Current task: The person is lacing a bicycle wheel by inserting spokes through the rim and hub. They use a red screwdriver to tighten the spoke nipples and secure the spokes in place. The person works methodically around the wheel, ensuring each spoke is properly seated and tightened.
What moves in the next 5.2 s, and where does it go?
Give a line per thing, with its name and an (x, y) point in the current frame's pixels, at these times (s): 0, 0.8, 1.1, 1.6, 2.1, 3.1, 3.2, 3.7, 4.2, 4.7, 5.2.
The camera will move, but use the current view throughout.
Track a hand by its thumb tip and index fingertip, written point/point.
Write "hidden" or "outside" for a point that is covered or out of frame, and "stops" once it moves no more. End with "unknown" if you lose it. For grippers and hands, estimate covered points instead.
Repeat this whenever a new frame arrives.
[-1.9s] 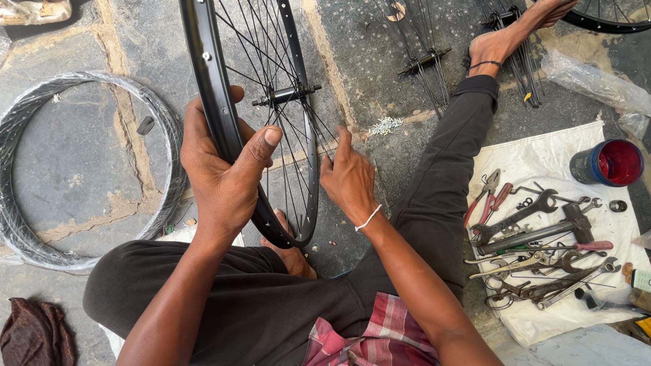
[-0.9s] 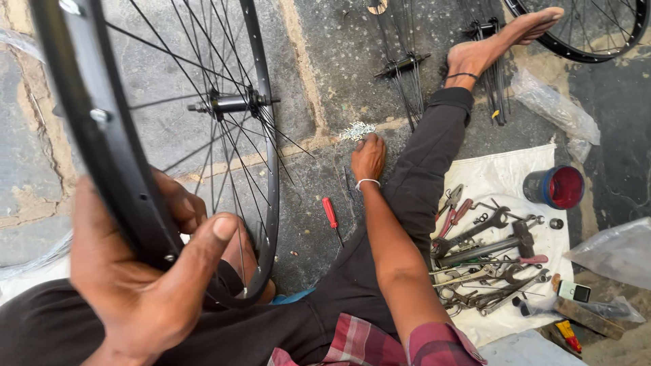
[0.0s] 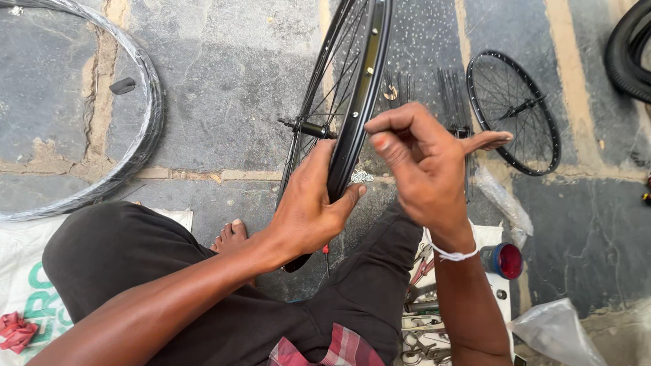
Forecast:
black spoked bicycle wheel: (331, 127) (314, 125) (315, 129) (354, 144) (371, 138) (377, 136) (377, 138) (353, 126) (356, 125) (339, 131) (344, 112)
left hand: (361, 187)/(346, 153) (354, 190)/(346, 153) (351, 181)/(349, 151) (322, 159)/(321, 129) (309, 157)/(305, 127) (317, 155)/(315, 122) (317, 155)/(314, 125) (321, 163)/(295, 141) (349, 196)/(329, 151) (349, 181)/(322, 161) (353, 177)/(328, 161)
right hand: (379, 136)/(377, 128) (349, 164)/(351, 120) (343, 169)/(338, 145) (326, 159)/(297, 164) (325, 170)/(305, 150) (321, 160)/(300, 162) (322, 154)/(306, 150) (306, 166)/(314, 150) (310, 169)/(336, 134) (354, 195)/(362, 190) (358, 192)/(362, 191)

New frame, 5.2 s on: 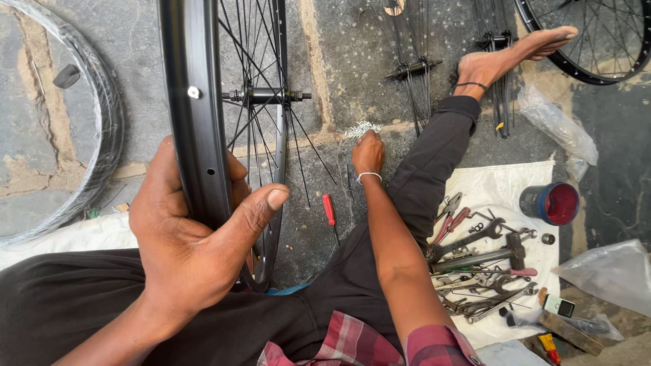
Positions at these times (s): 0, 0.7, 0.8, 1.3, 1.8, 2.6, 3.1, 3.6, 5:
black spoked bicycle wheel: (239, 97) (252, 138) (246, 143) (236, 139) (250, 136) (292, 124) (283, 123) (277, 123) (262, 111)
left hand: (278, 189)/(234, 176) (331, 211)/(297, 168) (328, 214)/(291, 173) (325, 218)/(294, 173) (277, 178)/(273, 174) (174, 224)/(179, 173) (152, 239)/(161, 188) (152, 238)/(157, 187) (147, 233)/(194, 253)
right hand: (360, 143)/(364, 141) (324, 149)/(315, 86) (289, 182)/(262, 113) (288, 193)/(261, 132) (333, 142)/(333, 130) (200, 215)/(179, 202) (186, 222)/(168, 215) (186, 236)/(180, 222) (302, 161)/(304, 154)

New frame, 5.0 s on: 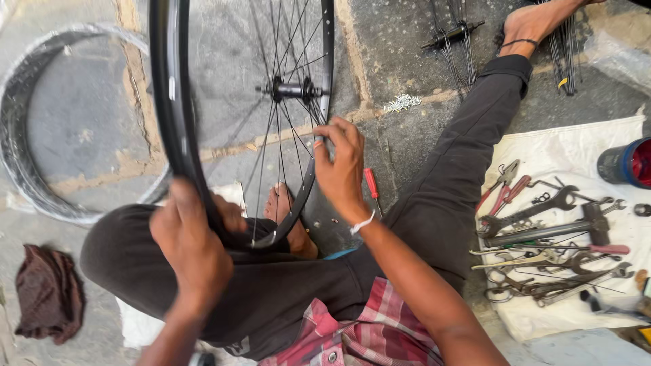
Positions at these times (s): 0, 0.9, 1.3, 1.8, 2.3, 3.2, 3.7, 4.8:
black spoked bicycle wheel: (264, 89) (258, 70) (261, 71) (256, 67) (264, 71) (264, 77) (252, 55) (241, 63)
left hand: (180, 191)/(221, 212) (262, 127)/(226, 109) (270, 128)/(232, 110) (267, 137)/(228, 104) (286, 148)/(247, 110) (282, 146)/(243, 130) (276, 150)/(239, 125) (272, 146)/(245, 122)
right hand: (318, 140)/(318, 132) (342, 134)/(338, 135) (327, 144)/(333, 148) (291, 146)/(287, 126) (305, 90)/(313, 101) (355, 100)/(358, 90) (392, 114)/(398, 108) (391, 117)/(401, 117)

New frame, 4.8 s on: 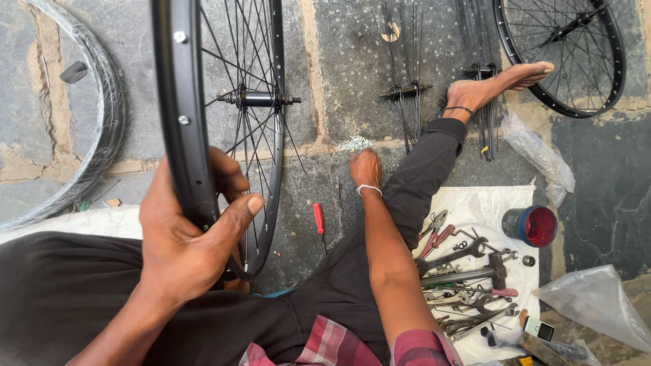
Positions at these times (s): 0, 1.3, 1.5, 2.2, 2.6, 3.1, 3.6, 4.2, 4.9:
black spoked bicycle wheel: (234, 100) (215, 142) (212, 140) (216, 141) (221, 140) (237, 145) (265, 146) (282, 148) (248, 163)
red-handled screwdriver: (319, 222) (319, 222) (319, 222) (319, 222) (319, 222) (319, 222) (319, 222) (319, 222) (340, 190)
left hand: (255, 199)/(227, 168) (284, 215)/(258, 185) (285, 209)/(260, 182) (278, 204)/(260, 184) (280, 205)/(262, 186) (255, 195)/(256, 197) (150, 212)/(158, 155) (152, 216)/(162, 169) (245, 202)/(260, 197)
right hand: (353, 153)/(363, 155) (255, 201)/(236, 157) (252, 199)/(230, 150) (251, 210)/(248, 190) (257, 211)/(263, 194) (250, 203)/(270, 197) (193, 182)/(170, 196) (186, 200)/(165, 210) (342, 192)/(349, 181)

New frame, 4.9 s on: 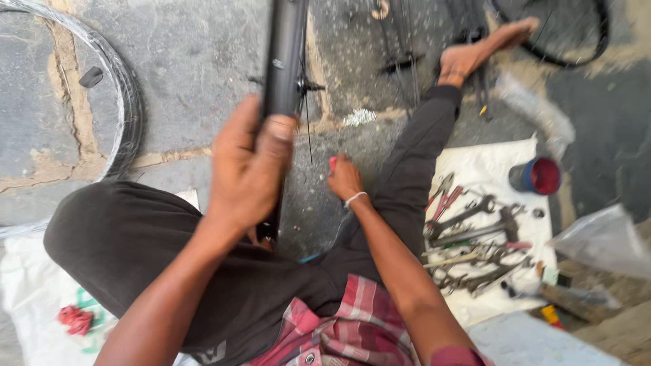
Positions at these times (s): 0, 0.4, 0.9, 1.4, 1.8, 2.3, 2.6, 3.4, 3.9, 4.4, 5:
black spoked bicycle wheel: (287, 86) (264, 91) (244, 94) (241, 97) (240, 100) (241, 99) (241, 100) (247, 103) (248, 102) (244, 103) (253, 85)
red-handled screwdriver: (335, 165) (554, 88) (468, 146) (425, 158) (389, 191) (358, 172) (327, 179) (313, 193) (297, 210) (280, 227) (400, 100)
small silver spoke nipple: hidden hidden (286, 133) (276, 139) (265, 146) (250, 148) (235, 152) (239, 158) (232, 161) (219, 165) hidden
left hand: (289, 115)/(293, 122) (340, 129)/(315, 140) (338, 127)/(316, 132) (331, 126)/(319, 137) (332, 125)/(318, 141) (329, 122)/(317, 136) (329, 121)/(317, 134) (338, 128)/(322, 139) (339, 129)/(321, 139) (337, 129)/(315, 142) (304, 133)/(238, 74)
right hand: (335, 170)/(341, 159) (467, 149)/(539, 100) (416, 172)/(458, 142) (419, 173)/(468, 164) (390, 178)/(381, 133) (366, 184)/(353, 85) (359, 183)/(299, 94) (368, 196)/(298, 104) (359, 196)/(293, 118) (337, 212)/(287, 139) (416, 85)/(448, 74)

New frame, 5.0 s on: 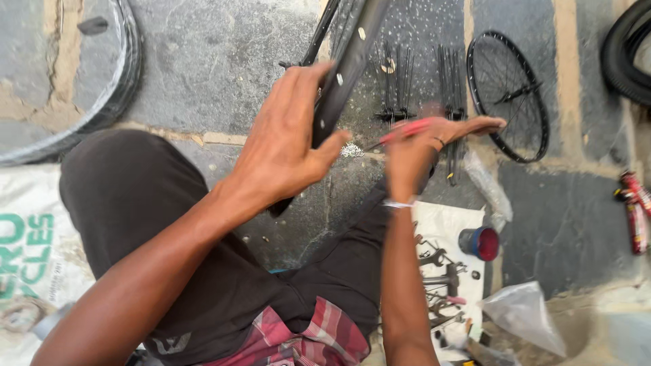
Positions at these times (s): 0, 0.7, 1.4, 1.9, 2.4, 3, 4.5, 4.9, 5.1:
black spoked bicycle wheel: (325, 76) (339, 76) (320, 68) (327, 60) (320, 70) (303, 98) (344, 113) (349, 111) (344, 114)
red-handled screwdriver: (405, 132) (291, 229) stops
left hand: (351, 130)/(321, 63) (323, 125)/(302, 96) (330, 123)/(308, 97) (336, 143)/(316, 98) (344, 155)/(325, 112) (356, 172)/(346, 125) (270, 139)/(263, 106) (278, 137)/(270, 104) (276, 136)/(266, 103)
right hand: (419, 124)/(447, 122) (296, 109)/(303, 90) (334, 172)/(340, 170) (322, 148)/(325, 147) (349, 99)/(347, 95) (351, 135)/(351, 101) (279, 164)/(274, 132) (271, 133)/(245, 138) (265, 147)/(248, 139)

